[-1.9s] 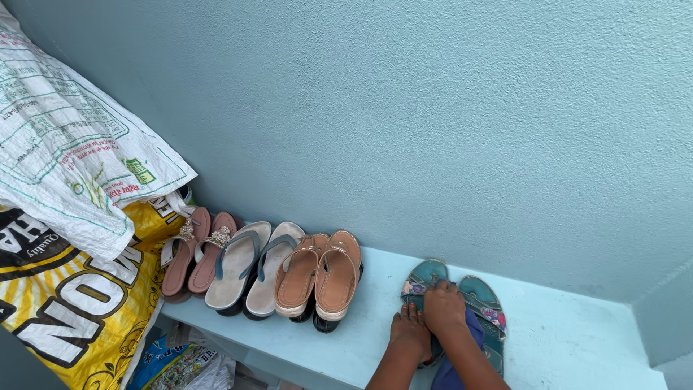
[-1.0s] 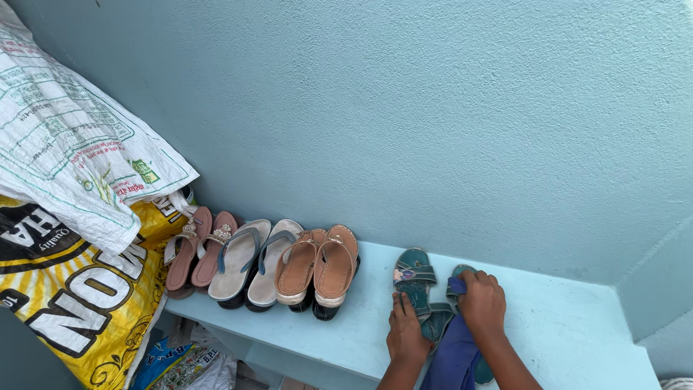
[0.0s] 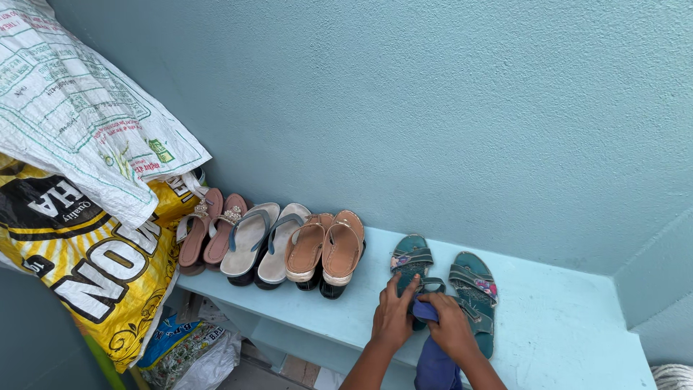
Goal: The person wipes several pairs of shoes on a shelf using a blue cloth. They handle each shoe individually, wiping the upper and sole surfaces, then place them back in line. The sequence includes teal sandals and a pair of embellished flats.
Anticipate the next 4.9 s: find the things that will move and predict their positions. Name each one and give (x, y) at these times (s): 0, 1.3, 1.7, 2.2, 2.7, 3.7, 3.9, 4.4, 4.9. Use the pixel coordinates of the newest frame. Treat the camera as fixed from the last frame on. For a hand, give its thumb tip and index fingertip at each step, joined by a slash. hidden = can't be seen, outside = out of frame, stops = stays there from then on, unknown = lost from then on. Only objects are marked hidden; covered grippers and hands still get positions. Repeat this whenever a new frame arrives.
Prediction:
blue cloth: (435, 358) (407, 339) (465, 318) (455, 330) (434, 298) (428, 313) (429, 320) (430, 332) (411, 315)
left hand: (407, 319)/(417, 276) (407, 309)/(415, 289) (449, 348)/(449, 316) (446, 357)/(440, 330) (402, 340)/(394, 294) (406, 257)/(388, 277) (400, 241)/(388, 227) (417, 231)/(424, 250) (411, 215)/(406, 241)
right hand: (429, 318)/(420, 297) (419, 343)/(406, 322) (462, 324)/(474, 298) (459, 344)/(465, 327) (427, 303)/(439, 287) (436, 309)/(430, 271) (433, 291)/(432, 263) (443, 287)/(436, 260) (422, 282)/(421, 251)

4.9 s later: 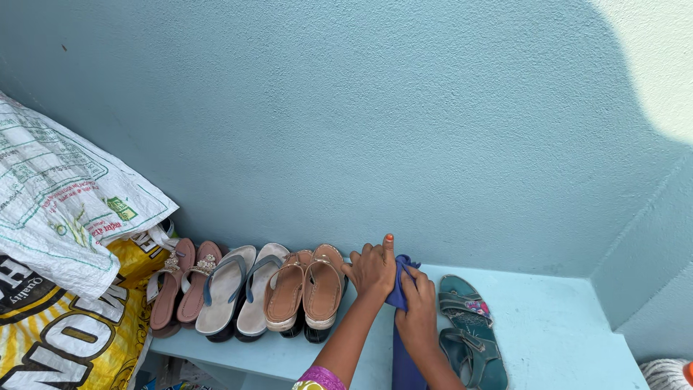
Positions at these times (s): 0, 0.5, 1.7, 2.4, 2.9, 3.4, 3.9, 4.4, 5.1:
blue cloth: (403, 341) (463, 324) (494, 311) (497, 319) (495, 319) (501, 312) (505, 317) (502, 316) (499, 318)
teal strappy sandal: (392, 288) (407, 295) (410, 291) (406, 279) (408, 286) (412, 295) (406, 303) (408, 299) (388, 296)
left hand: (389, 237)/(388, 263) (385, 235)/(384, 249) (395, 239)/(412, 252) (384, 243)/(404, 257) (400, 250)/(402, 263) (407, 249)/(403, 265) (403, 263)/(398, 273) (389, 253)/(381, 265) (375, 260)/(359, 278)
right hand: (410, 304)/(404, 272) (486, 312)/(484, 272) (422, 301)/(414, 267) (415, 307)/(413, 283) (420, 300)/(423, 276) (432, 294)/(424, 268) (437, 321)/(443, 293) (433, 339)/(440, 298) (439, 317)/(433, 280)

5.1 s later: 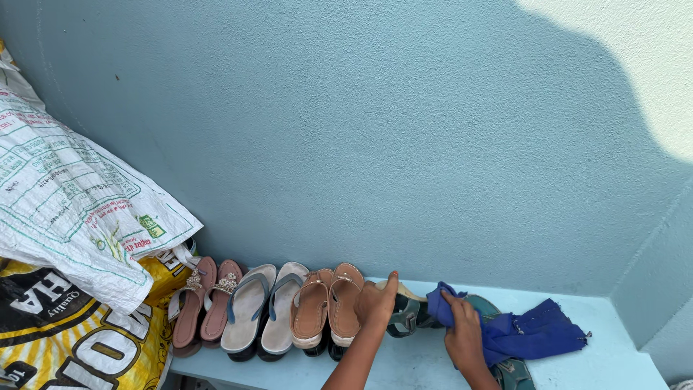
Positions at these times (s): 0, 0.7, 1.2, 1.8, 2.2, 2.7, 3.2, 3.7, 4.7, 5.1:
blue cloth: (518, 333) (521, 337) (534, 334) (555, 330) (547, 327) (537, 333) (514, 329) (527, 335) stops
teal strappy sandal: (409, 309) (409, 316) (445, 333) (464, 313) (459, 323) (467, 323) (436, 317) (448, 326) (447, 318) (447, 325)
left hand: (397, 273)/(380, 291) (408, 299)/(382, 296) (431, 357)/(427, 315) (479, 338)/(449, 282) (461, 308)/(446, 295) (469, 308)/(444, 284) (428, 280)/(424, 276) (443, 285)/(436, 278) (440, 280)/(432, 275) (451, 281)/(442, 277)
right hand: (458, 331)/(451, 294) (455, 333)/(450, 303) (482, 304)/(463, 314) (483, 264)/(486, 268) (468, 283)/(467, 261) (482, 285)/(478, 288) (445, 306)/(444, 290) (462, 307)/(464, 279) (464, 354)/(465, 316) (457, 325)/(465, 286)

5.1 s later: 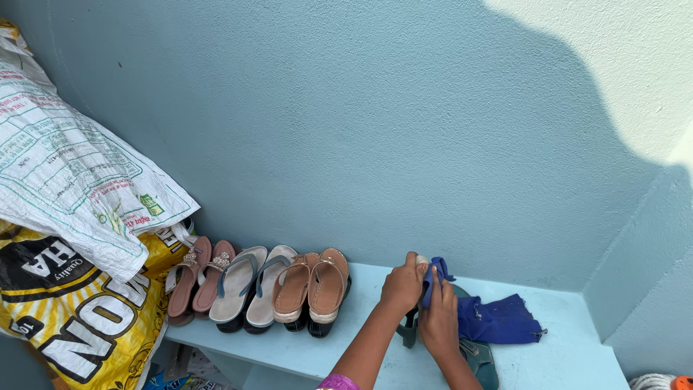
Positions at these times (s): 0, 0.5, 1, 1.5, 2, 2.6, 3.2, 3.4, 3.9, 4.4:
blue cloth: (487, 319) (487, 320) (495, 321) (492, 320) (484, 318) (471, 305) (484, 322) (489, 318) (482, 319) (466, 317)
teal strappy sandal: (415, 305) (417, 303) (410, 296) (401, 292) (402, 293) (398, 300) (407, 302) (409, 298) (406, 303) (404, 286)
left hand: (422, 265)/(415, 262) (422, 266)/(416, 265) (403, 260)/(399, 261) (391, 263)/(392, 257) (398, 264)/(397, 257) (396, 250)/(391, 238) (411, 256)/(391, 255) (414, 260)/(401, 258) (423, 260)/(419, 258) (404, 246)/(409, 252)
right hand: (425, 307)/(435, 272) (424, 308)/(436, 275) (442, 332)/(441, 303) (442, 314)/(443, 286) (428, 301)/(429, 271) (410, 290)/(404, 256) (438, 345)/(436, 316) (424, 296)/(431, 280) (426, 298)/(432, 272) (376, 333)/(394, 306)

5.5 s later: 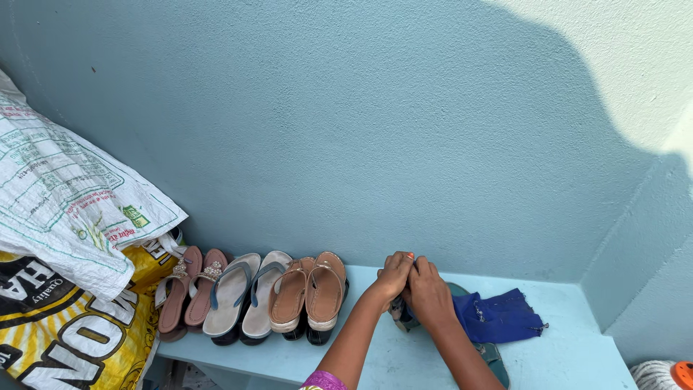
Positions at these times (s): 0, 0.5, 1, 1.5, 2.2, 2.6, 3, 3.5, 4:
blue cloth: (487, 316) (489, 319) (491, 320) (489, 318) (489, 317) (485, 318) (517, 297) (516, 321) (516, 315)
teal strappy sandal: (401, 305) (405, 310) (414, 310) (421, 307) (413, 295) (407, 299) (398, 300) (396, 317) (390, 313)
teal strappy sandal: (484, 351) (484, 351) (484, 351) (484, 351) (484, 351) (484, 351) (484, 351) (484, 351) (469, 306)
left hand: (409, 255)/(412, 259) (422, 253)/(425, 253) (432, 253)/(432, 253) (436, 253)/(429, 258) (429, 260)/(425, 267) (419, 261)/(416, 264) (393, 261)/(388, 262) (384, 276)/(387, 257) (465, 316)/(452, 290)
right hand: (406, 285)/(409, 267) (412, 288)/(420, 277) (425, 286)/(430, 273) (434, 275)/(430, 273) (436, 284)/(433, 279) (423, 301)/(425, 281) (550, 275)/(573, 262) (498, 344)/(493, 317) (497, 344)/(491, 315)

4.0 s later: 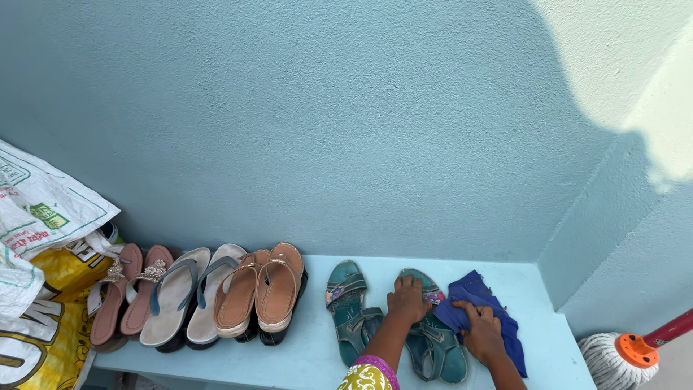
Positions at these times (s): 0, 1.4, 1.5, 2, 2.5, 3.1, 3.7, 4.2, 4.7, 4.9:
blue cloth: (480, 303) (472, 321) (476, 326) (468, 317) (477, 326) (463, 322) (464, 314) (475, 315) stops
left hand: (429, 308)/(416, 281) (420, 278)/(375, 254) (416, 283)/(389, 259) (409, 290)/(393, 256) (415, 290)/(417, 274) (391, 277)/(386, 255) (383, 279)/(373, 262) (396, 293)/(401, 277) (400, 293)/(405, 278) (402, 293)/(405, 276)
right hand: (461, 335)/(455, 305) (442, 297)/(434, 265) (436, 306)/(428, 277) (466, 329)/(462, 304) (448, 307)/(439, 289) (419, 326)/(422, 305) (428, 342)/(428, 306) (448, 343)/(445, 321) (446, 338)/(441, 315) (441, 339)/(441, 313)

